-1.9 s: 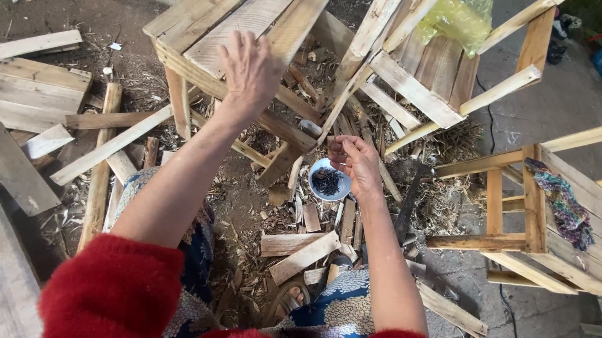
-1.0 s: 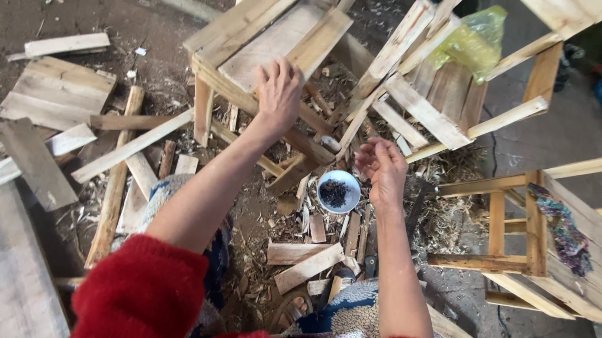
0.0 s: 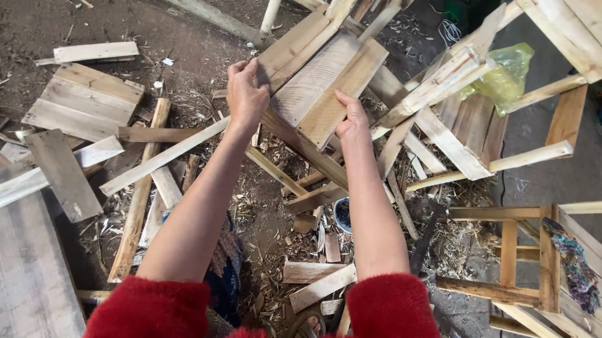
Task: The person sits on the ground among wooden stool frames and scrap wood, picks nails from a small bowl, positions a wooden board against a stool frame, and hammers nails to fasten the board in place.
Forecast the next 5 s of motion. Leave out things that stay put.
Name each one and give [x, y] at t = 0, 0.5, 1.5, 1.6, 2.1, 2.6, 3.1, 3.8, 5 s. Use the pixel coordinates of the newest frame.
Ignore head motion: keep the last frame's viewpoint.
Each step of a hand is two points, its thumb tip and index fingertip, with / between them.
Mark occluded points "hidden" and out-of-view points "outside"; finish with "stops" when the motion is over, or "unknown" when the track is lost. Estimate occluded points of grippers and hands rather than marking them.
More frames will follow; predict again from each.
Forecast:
narrow yellowish wooden plank: [342, 92] [345, 91] [445, 13] [418, 23] [395, 25] [378, 41] [376, 38] [375, 35] [382, 26]
wide pale wooden plank: [312, 79] [312, 79] [322, 72] stops
unfinished wooden chair frame: [306, 146] [305, 139] [328, 116] stops
left hand: [263, 87]/[256, 59] [261, 91]/[248, 55] [298, 74]/[281, 29] [306, 78]/[288, 35] [311, 84]/[301, 53] [310, 81]/[303, 63] [308, 78]/[305, 62] [311, 85]/[305, 64] [320, 112]/[309, 59]
right hand: [336, 89]/[334, 89] [338, 89]/[334, 91] [473, 33]/[469, 16] [446, 35]/[443, 20] [427, 42]/[431, 16] [400, 64]/[402, 46] [403, 64]/[402, 49] [400, 55]/[402, 45] [405, 50]/[406, 34]

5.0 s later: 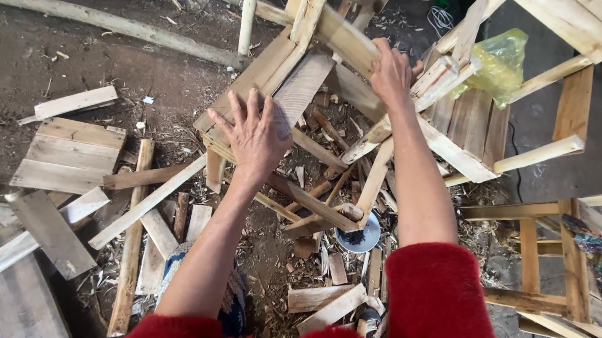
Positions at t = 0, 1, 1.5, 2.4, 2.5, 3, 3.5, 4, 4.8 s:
narrow yellowish wooden plank: [348, 42] [348, 53] [351, 50] [385, 20] [401, 18] [471, 40] [537, 182] [425, 267] [400, 290]
wide pale wooden plank: [294, 96] [300, 94] [298, 95] [295, 94] [296, 93] [294, 95] [297, 97] [302, 100] [293, 113]
left hand: [289, 148]/[267, 96] [285, 143]/[274, 98] [287, 145]/[271, 98] [292, 142]/[268, 97] [294, 144]/[265, 97] [274, 147]/[272, 100] [272, 146]/[276, 105] [276, 146]/[275, 104] [293, 144]/[283, 107]
right hand: [376, 65]/[374, 48] [368, 87]/[374, 44] [388, 70]/[378, 53] [403, 46]/[400, 32] [416, 34]/[418, 18] [463, 62]/[470, 45] [489, 206]/[497, 195] [423, 268]/[419, 262] [367, 225]/[358, 218]

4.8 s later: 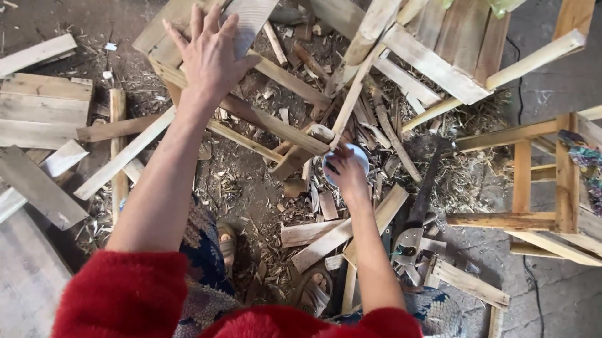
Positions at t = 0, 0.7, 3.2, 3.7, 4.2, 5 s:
wide pale wooden plank: [246, 21] [218, 59] hidden hidden hidden [244, 35]
unfinished wooden chair frame: [277, 80] [267, 92] [225, 134] [218, 129] [211, 123] [214, 118]
left hand: [253, 60]/[235, 14] [159, 27]/[143, 39] unknown
right hand: [349, 152]/[340, 147] [357, 118]/[333, 116] [288, 195]/[316, 174] [319, 167]/[313, 161] [325, 80]/[324, 75] [308, 87]/[330, 75]

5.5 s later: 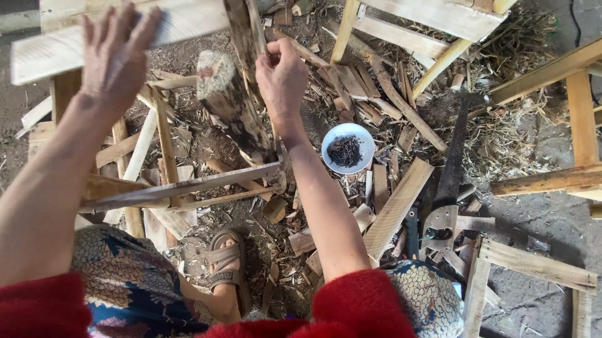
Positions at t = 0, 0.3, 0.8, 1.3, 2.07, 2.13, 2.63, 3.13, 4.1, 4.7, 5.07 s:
wide pale wooden plank: [122, 33] [24, 26] [118, 263] [143, 231] stops
unfinished wooden chair frame: [174, 122] [166, 113] [153, 113] [156, 110] [168, 106] [178, 102] [198, 86] [189, 99] [195, 104] [186, 101] [189, 104]
left hand: [134, 37]/[159, 9] [18, 75]/[15, 26] [136, 243]/[134, 223] [34, 205]/[44, 182] [77, 167]/[74, 133] [80, 159]/[81, 127] [60, 28]/[75, 28] [37, 199]/outside [298, 106]/[292, 110] [312, 94]/[296, 100] [313, 93]/[303, 100]
right hand: [263, 52]/[267, 54] [253, 58]/[264, 59] [246, 57]/[250, 65] [239, 68]/[257, 75] [283, 69]/[265, 84] [291, 78]/[278, 81] [268, 123]/[268, 132] [258, 132]/[262, 128] [330, 99]/[355, 80] [326, 84]/[338, 58] [350, 114]/[358, 100]

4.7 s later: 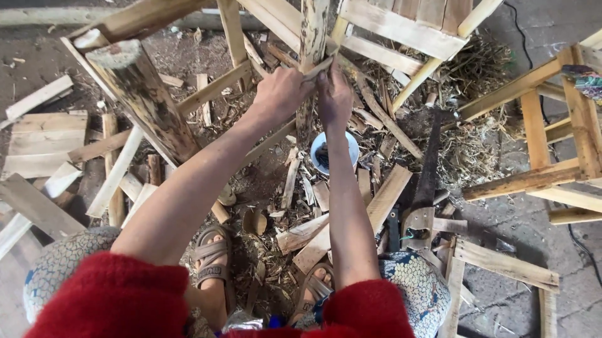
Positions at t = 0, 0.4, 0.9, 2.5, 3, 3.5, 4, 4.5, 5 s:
unfinished wooden chair frame: [198, 84] [200, 87] [207, 95] [188, 108] [187, 107] [182, 108] [184, 109] [195, 109] [210, 98]
small bunch of dark nails: hidden hidden hidden hidden hidden hidden hidden [333, 154] [350, 129]
left hand: [311, 85]/[296, 90] [311, 84]/[302, 92] [309, 84]/[296, 94] [313, 81]/[308, 84] [312, 79]/[314, 87] [316, 79]/[311, 81] [318, 81]/[313, 85] [315, 80]/[315, 89] [317, 85]/[303, 86]
right hand: [323, 76]/[333, 59] [341, 110]/[348, 99] [376, 134]/[375, 128] [343, 162]/[339, 157] [343, 158]/[339, 156] [337, 169]/[337, 169] [339, 169]/[340, 165] [335, 150]/[335, 149] [356, 120]/[357, 116]

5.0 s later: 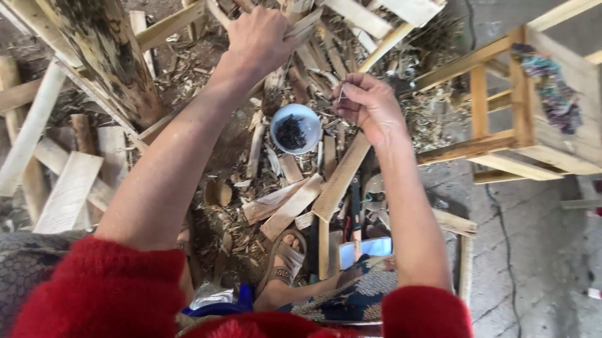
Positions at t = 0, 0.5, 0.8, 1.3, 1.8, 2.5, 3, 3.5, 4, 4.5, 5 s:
unfinished wooden chair frame: [165, 42] [165, 55] [165, 55] [165, 55] [165, 55] [165, 55] [165, 55] [165, 55] [164, 33] [164, 29] [163, 26]
small bunch of dark nails: [340, 95] [337, 119] [321, 147] [313, 152] [310, 152] [297, 129] hidden hidden hidden hidden hidden
left hand: [302, 39]/[284, 39] [304, 79]/[341, 84] [322, 109]/[361, 98] [310, 115]/[355, 101] [307, 116]/[349, 105] [289, 117]/[295, 118] [301, 126]/[301, 129] [330, 137]/[337, 131] [292, 64]/[282, 26] [319, 36]/[279, 29] [300, 28]/[285, 18]
right hand: [347, 85]/[347, 80] [347, 114]/[343, 108] [350, 126]/[338, 120] [359, 121]/[342, 122] [359, 122]/[347, 119] [400, 162]/[399, 157] [401, 157]/[402, 154] [368, 138]/[361, 129] [342, 72]/[344, 68] [327, 35]/[329, 32] [315, 32]/[316, 30]

